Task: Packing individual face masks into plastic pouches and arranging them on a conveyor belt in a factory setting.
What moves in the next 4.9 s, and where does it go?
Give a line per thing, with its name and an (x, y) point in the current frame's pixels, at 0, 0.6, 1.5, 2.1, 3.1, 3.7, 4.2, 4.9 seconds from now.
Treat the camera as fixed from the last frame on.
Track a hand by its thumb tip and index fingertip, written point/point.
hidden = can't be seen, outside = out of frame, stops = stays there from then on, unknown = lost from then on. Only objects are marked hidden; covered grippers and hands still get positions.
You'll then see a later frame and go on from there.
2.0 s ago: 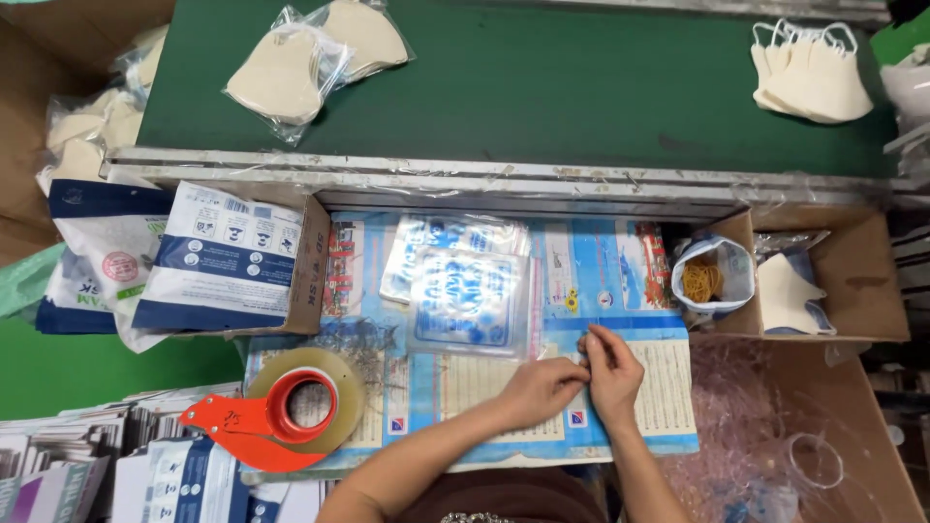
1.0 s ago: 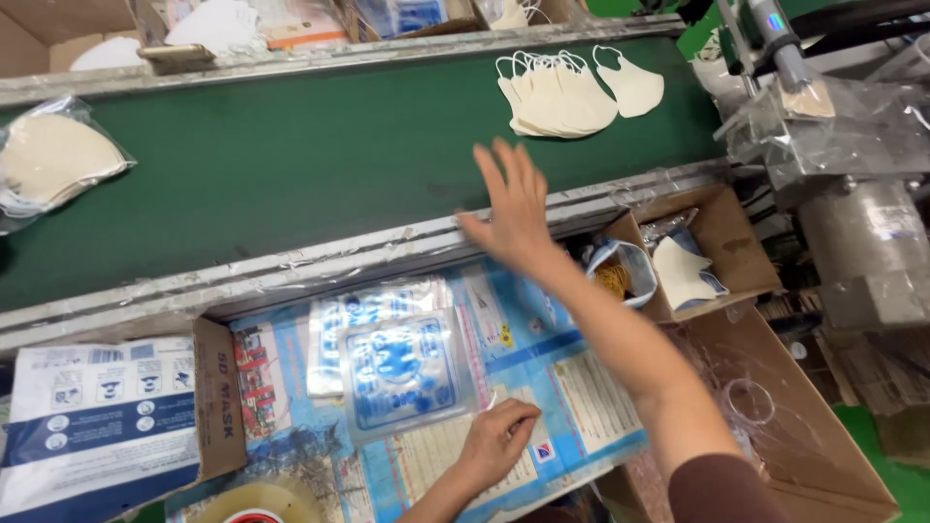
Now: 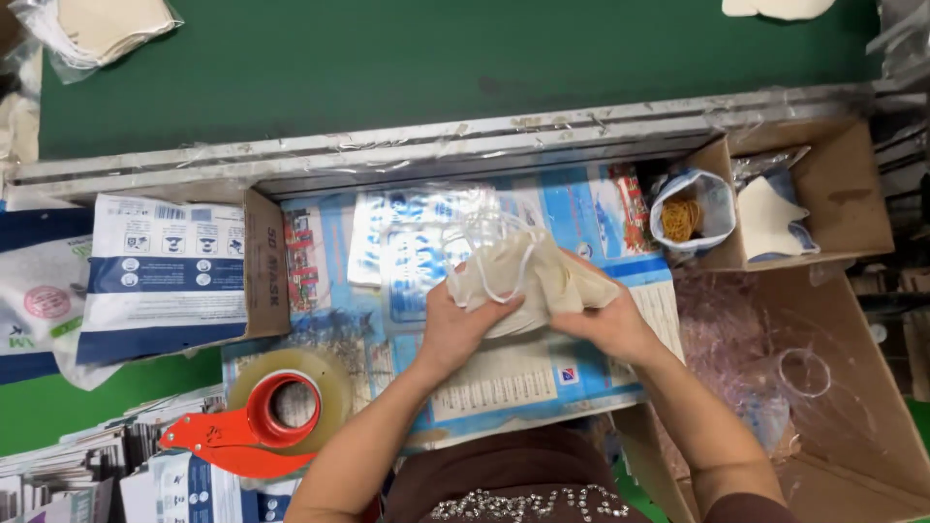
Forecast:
stack of cream face masks: (526, 283) (667, 338) (556, 414) (548, 255) (556, 405) (540, 392) (543, 395) (548, 368)
clear plastic pouch: (424, 269) (424, 269) (424, 269) (444, 264) (530, 407) (536, 393) (538, 379) (541, 354)
left hand: (513, 303)/(501, 261) (420, 324)/(492, 329) (534, 410)/(549, 386) (483, 263)/(480, 258) (550, 410)/(543, 386) (544, 386)/(542, 359) (531, 359)/(527, 330) (511, 337)/(519, 310)
right hand: (561, 313)/(558, 257) (580, 366)/(582, 303) (539, 396)/(530, 346) (530, 288)/(537, 258) (530, 392)/(522, 377) (537, 382)/(531, 370) (548, 339)/(556, 326) (880, 337)/(882, 354)

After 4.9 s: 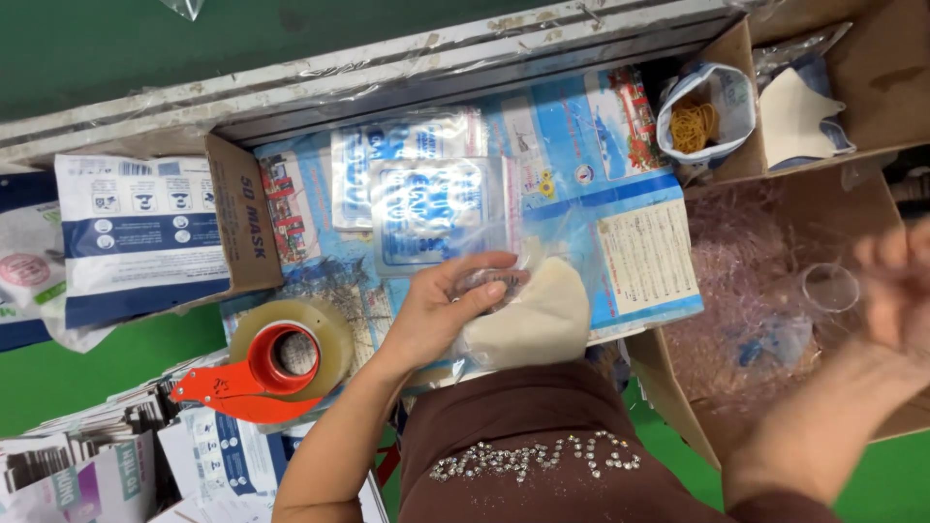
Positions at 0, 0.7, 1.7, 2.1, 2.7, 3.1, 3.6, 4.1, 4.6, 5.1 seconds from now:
stack of cream face masks: (538, 317) (561, 363) (380, 38) (330, 17) outside stops
clear plastic pouch: (532, 302) (557, 358) (371, 48) outside stops
left hand: (502, 285)/(511, 255) (518, 302)/(537, 284) (310, 124)/(299, 98) (573, 289)/(580, 277) (574, 293)/(578, 280) (524, 259)/(526, 253) (525, 263)/(528, 254) (554, 296)/(556, 290) (562, 303)/(562, 300) (554, 285)/(536, 242)
right hand: (920, 260)/(920, 279) (605, 301)/(598, 292) (592, 230)/(591, 215) (578, 227)/(577, 216) (577, 231)/(580, 222) (556, 247)/(553, 232) (543, 247)/(544, 231) (557, 217)/(567, 186) outside outside

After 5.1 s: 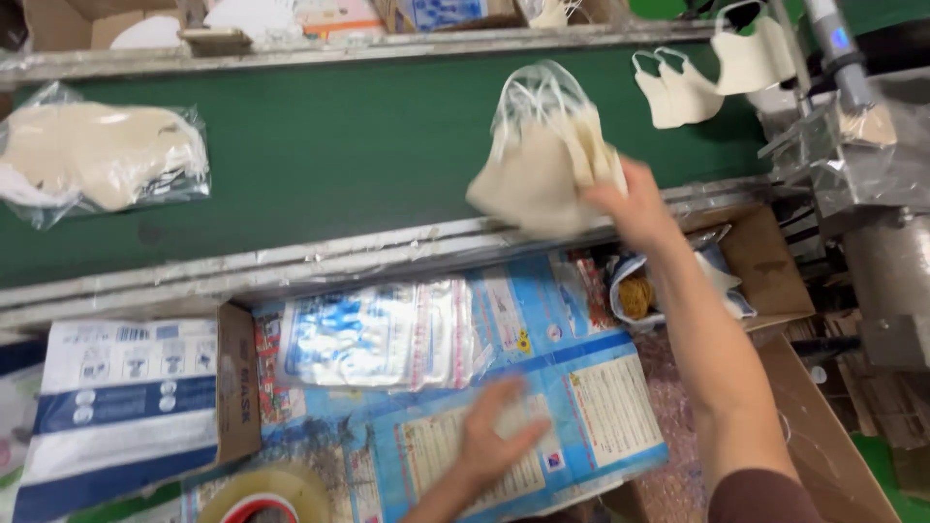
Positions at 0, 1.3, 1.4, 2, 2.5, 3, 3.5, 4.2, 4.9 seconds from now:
stack of cream face masks: (541, 171) (499, 456) (501, 457) (508, 451) (507, 483) (525, 517) (439, 316) (495, 389) (510, 465)
clear plastic pouch: hidden (346, 346) (346, 346) (346, 346) (346, 346) (346, 346) (333, 346) (453, 440) (503, 467)
left hand: (543, 427)/(521, 385) (492, 501)/(480, 424) outside/(485, 439) (491, 485)/(495, 449) (502, 507)/(493, 455) (496, 506)/(503, 479) (381, 332)/(370, 323) (448, 436)/(446, 423) (508, 490)/(489, 453)
right hand: (584, 190)/(578, 159) (505, 481)/(502, 427) (510, 476)/(516, 431) (523, 475)/(520, 427) (495, 476)/(487, 431) (509, 480)/(496, 419) (431, 338)/(433, 314) (473, 412)/(472, 382) (512, 485)/(494, 459)

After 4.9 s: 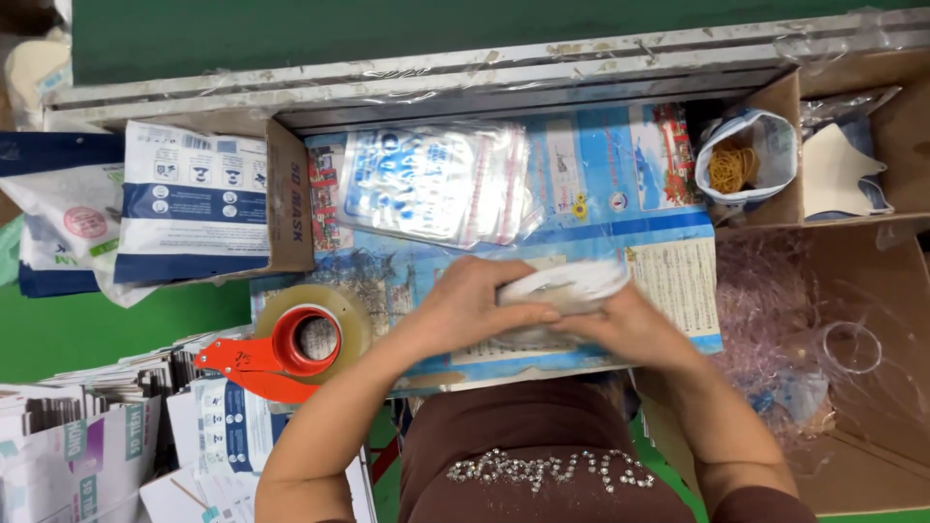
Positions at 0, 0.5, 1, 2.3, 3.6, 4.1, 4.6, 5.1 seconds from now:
stack of cream face masks: (559, 295) (546, 286) (562, 341) (599, 388) (192, 23) stops
clear plastic pouch: (552, 301) (557, 277) (564, 329) (604, 381) (196, 29) stops
left hand: (553, 324)/(542, 292) (538, 284)/(523, 278) (554, 301)/(552, 234) (537, 325)/(556, 335) (606, 300)/(617, 290) (596, 303)/(607, 297) (597, 294)/(609, 288) (600, 296)/(608, 293)
right hand: (559, 328)/(546, 304) (672, 275)/(688, 271) (571, 256)/(573, 223) (656, 324)/(649, 315) (642, 253)/(645, 240) (631, 255)/(635, 247) (624, 165)/(654, 127) outside

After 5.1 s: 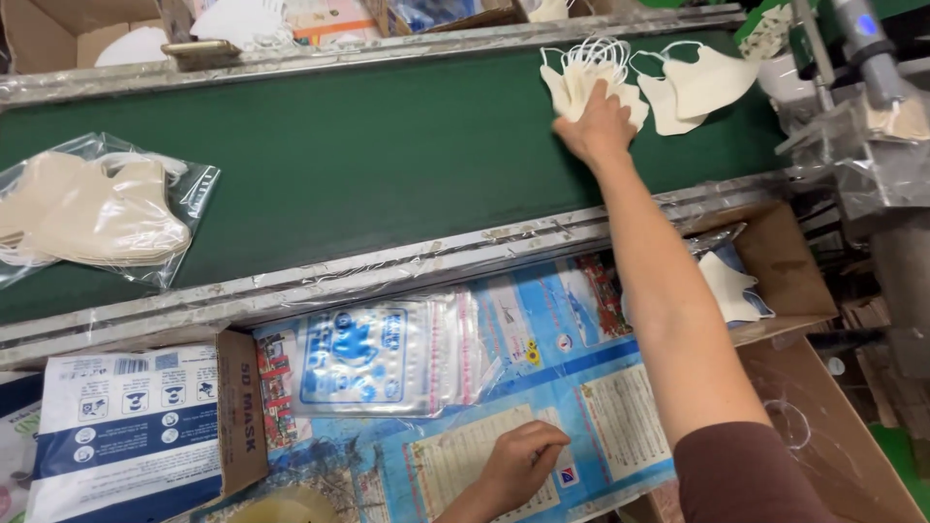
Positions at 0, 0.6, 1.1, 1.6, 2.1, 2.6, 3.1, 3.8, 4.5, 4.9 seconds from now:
stack of cream face masks: (593, 90) (504, 376) (536, 459) (510, 492) (504, 497) (520, 499) (522, 516) (455, 355) (525, 475) (512, 485)
clear plastic pouch: (363, 356) (363, 356) (363, 356) (363, 356) (363, 356) (363, 356) (363, 356) (358, 379) (475, 483) (505, 489)
left hand: (558, 446)/(564, 441) (496, 400)/(468, 346) (497, 502)/(463, 415) (491, 501)/(487, 454) (505, 513)/(506, 476) (502, 515)/(503, 468) (509, 504)/(511, 479) (382, 370)/(380, 367) (482, 498)/(452, 441) outside/(509, 469)
right hand: (552, 130)/(602, 81) (554, 390)/(539, 345) (554, 496)/(530, 441) (507, 489)/(497, 435) (506, 488)/(504, 439) (512, 489)/(502, 445) (503, 502)/(482, 444) (447, 384)/(443, 359) (502, 499)/(498, 459) (512, 518)/(495, 488)

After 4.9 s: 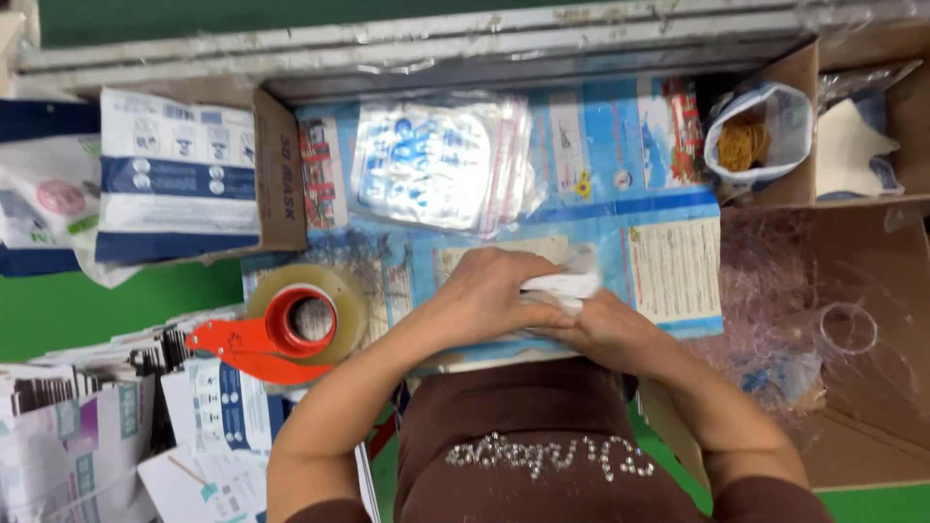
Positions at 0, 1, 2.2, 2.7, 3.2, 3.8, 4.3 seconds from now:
stack of cream face masks: (559, 291) (571, 341) (585, 369) (582, 351) (526, 111) outside outside
clear plastic pouch: (549, 298) (569, 327) (583, 365) (578, 350) (513, 114) outside outside
left hand: (564, 332)/(558, 281) (568, 299)/(560, 219) (546, 309)/(565, 292) (522, 323)/(524, 320) (452, 138)/(433, 114) (604, 288)/(612, 277) (600, 286)/(608, 276)
right hand: (548, 327)/(538, 300) (574, 241)/(578, 210) (635, 315)/(626, 303) (648, 328)/(647, 309) (670, 230)/(661, 208) (614, 237)/(615, 224) (618, 234)/(626, 221)

